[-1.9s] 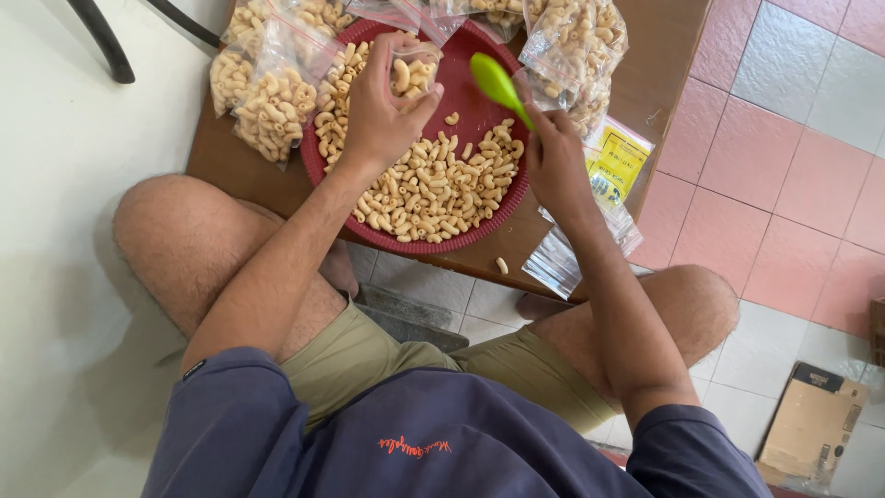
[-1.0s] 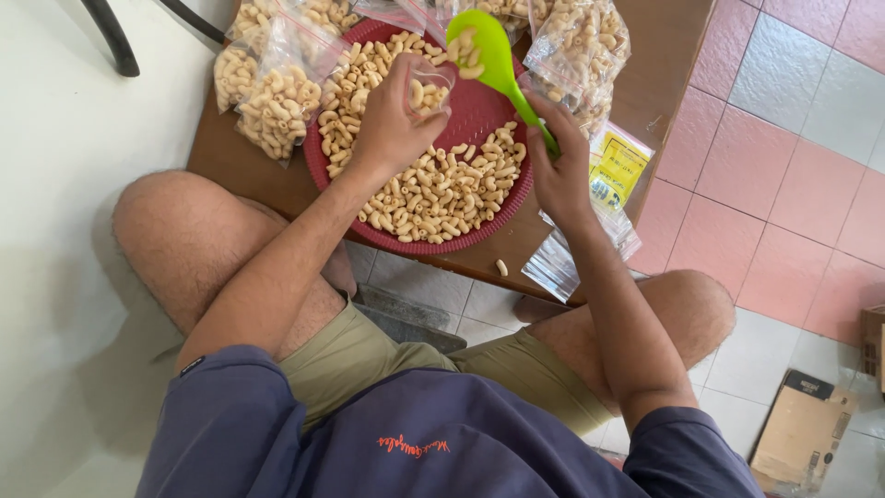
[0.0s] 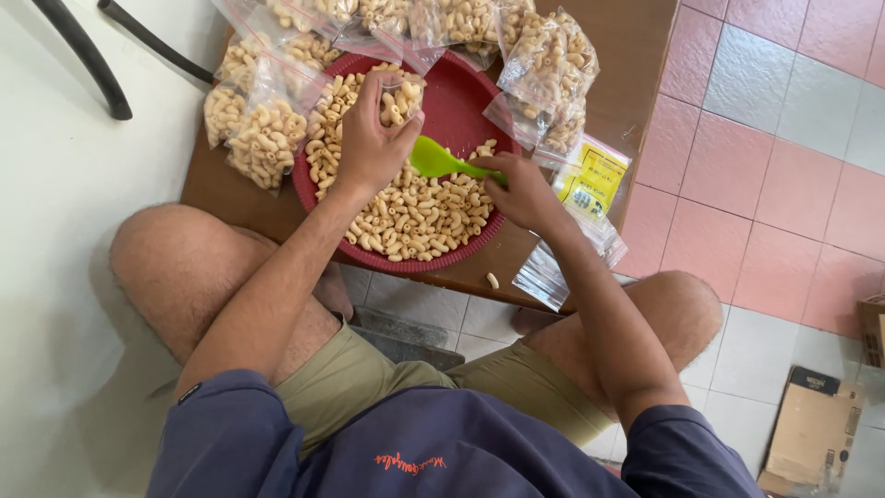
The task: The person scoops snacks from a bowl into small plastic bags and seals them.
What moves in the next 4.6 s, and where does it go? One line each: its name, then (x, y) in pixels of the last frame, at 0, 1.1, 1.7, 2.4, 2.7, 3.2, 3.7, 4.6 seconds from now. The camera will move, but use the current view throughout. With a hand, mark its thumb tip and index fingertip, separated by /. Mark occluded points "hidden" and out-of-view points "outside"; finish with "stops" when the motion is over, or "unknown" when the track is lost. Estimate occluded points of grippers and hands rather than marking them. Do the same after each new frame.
green plastic scoop: (451, 163) (493, 97) (512, 139) (511, 132) (520, 112) (526, 148) (536, 99) (508, 106)
clear zip bag of snacks: (400, 101) (412, 116) (409, 107) (411, 112) stops
left hand: (420, 114)/(406, 82) (434, 130)/(416, 96) (429, 122)/(414, 88) (437, 126)/(420, 93) (447, 129)/(424, 93) (445, 126)/(422, 90) (449, 135)/(426, 95) (439, 127)/(429, 93)
right hand: (491, 176)/(470, 162) (525, 143)/(516, 111) (545, 161)/(526, 146) (545, 156)/(526, 138) (544, 146)/(529, 119) (535, 164)/(520, 150) (555, 139)/(541, 107) (541, 145)/(530, 121)

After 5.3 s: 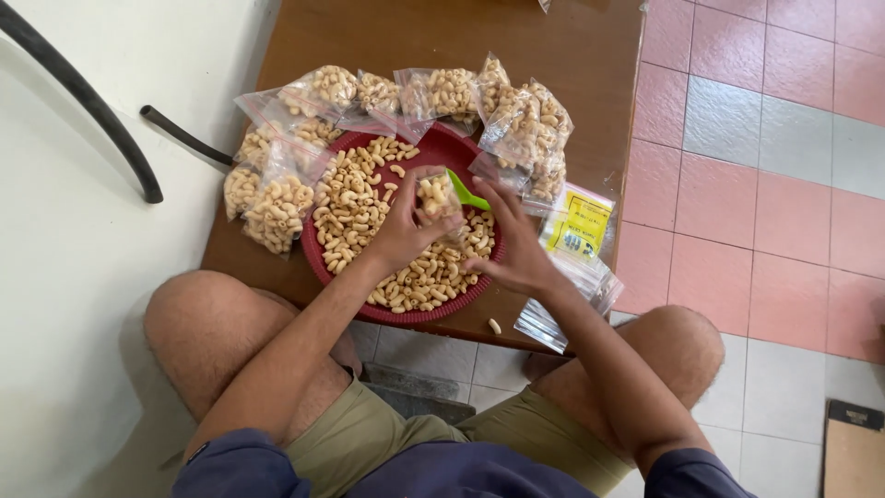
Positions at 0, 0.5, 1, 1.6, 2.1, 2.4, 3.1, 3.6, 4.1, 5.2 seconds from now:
clear zip bag of snacks: (438, 202) (455, 212) (449, 208) (443, 209) (445, 209) (449, 211) (456, 230) (454, 234) (454, 236) (454, 245)
left hand: (464, 225)/(442, 173) (456, 234)/(445, 175) (454, 237)/(438, 181) (446, 228)/(429, 185) (444, 216)/(432, 186) (448, 218)/(437, 190) (449, 218)/(440, 202) (450, 221)/(439, 208) (450, 220)/(439, 211) (446, 231)/(436, 208)
right hand: (455, 259)/(476, 180) (433, 265)/(454, 194) (437, 259)/(434, 223) (439, 242)/(431, 222) (446, 232)/(438, 228) (461, 215)/(448, 219) (465, 213)/(458, 209) (463, 215)/(457, 209) (460, 211)/(455, 225) (457, 219)/(455, 226)

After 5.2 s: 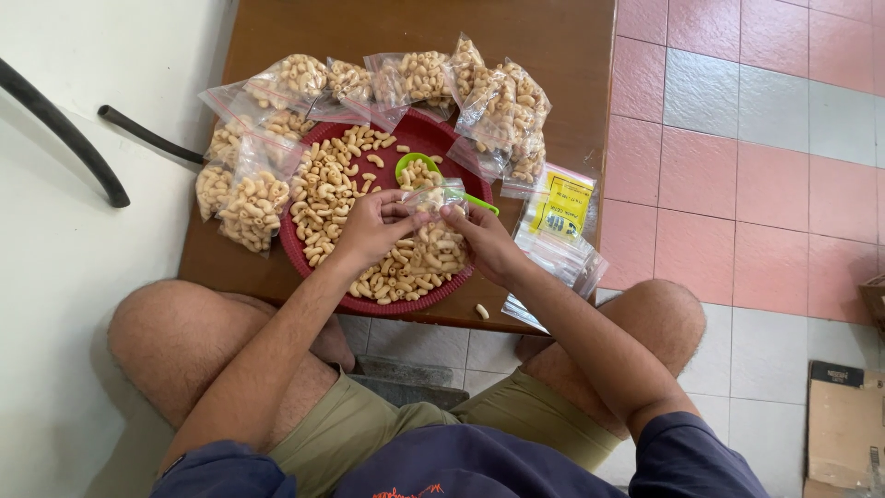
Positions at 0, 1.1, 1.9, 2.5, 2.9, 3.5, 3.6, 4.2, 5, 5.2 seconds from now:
clear zip bag of snacks: (437, 232) (444, 239) (437, 233) (434, 210) (430, 208) (432, 225) (435, 225) (435, 232) (437, 219) (436, 219)
left hand: (428, 218)/(417, 195) (410, 203)/(402, 192) (415, 198)/(411, 192) (418, 187)/(418, 188) (401, 176)/(401, 176) (427, 205)/(431, 206) (429, 206)/(434, 206) (433, 210)/(439, 210) (431, 202)/(431, 198) (430, 201)/(432, 199)
right hand: (437, 205)/(436, 213) (448, 212)/(445, 226) (445, 202)/(442, 213) (442, 207)/(447, 184) (441, 211)/(435, 202) (441, 207)/(442, 195) (441, 208)/(442, 196) (444, 211)/(446, 209) (451, 203)/(451, 203) (451, 203)/(453, 194)

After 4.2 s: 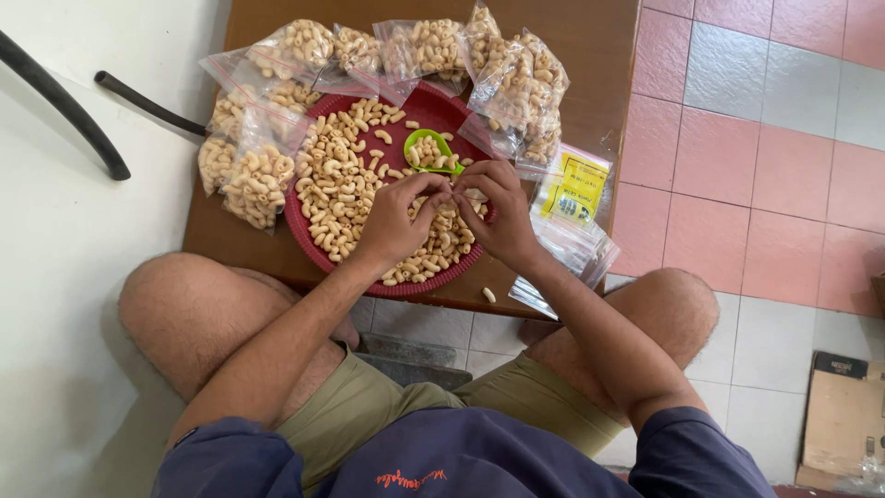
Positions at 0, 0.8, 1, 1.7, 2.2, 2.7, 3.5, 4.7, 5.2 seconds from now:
clear zip bag of snacks: (445, 214) (447, 201) (447, 201) (447, 211) (452, 194) (452, 199) (447, 192) (461, 84) (461, 84)
left hand: (443, 192)/(450, 192) (442, 183)/(442, 179) (441, 182)/(443, 180) (454, 196)/(451, 191) (441, 179)/(441, 177) (436, 182)/(436, 179) (419, 178)/(421, 178) (385, 150)/(378, 139) (386, 152)/(375, 140)
right hand: (455, 193)/(456, 191) (462, 185)/(462, 184) (462, 184)/(464, 175) (462, 190)/(462, 186) (479, 172)/(477, 171) (474, 182)/(476, 180) (476, 180)/(477, 175) (493, 226)/(487, 200) (526, 289)/(537, 257)

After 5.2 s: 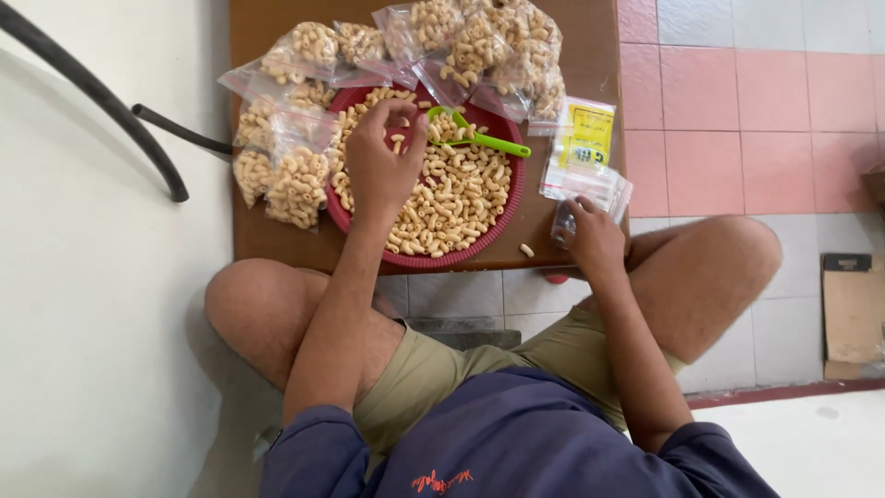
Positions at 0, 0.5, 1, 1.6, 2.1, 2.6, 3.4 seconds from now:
empty clear zip bag: (588, 191) (588, 185) (583, 176) (516, 138) (480, 142) (476, 136) (450, 128)
left hand: (428, 119)/(415, 111) (425, 124)/(413, 119) (430, 133)/(419, 126) (477, 144)/(464, 103) (459, 141)/(457, 137) (466, 138)/(461, 124) (431, 123)/(430, 119)
right hand: (558, 235)/(563, 204) (577, 215)/(587, 210) (587, 179)/(610, 160) (526, 137)/(519, 133) (488, 139)/(480, 132) (503, 119)/(505, 114) (479, 148)/(481, 103)

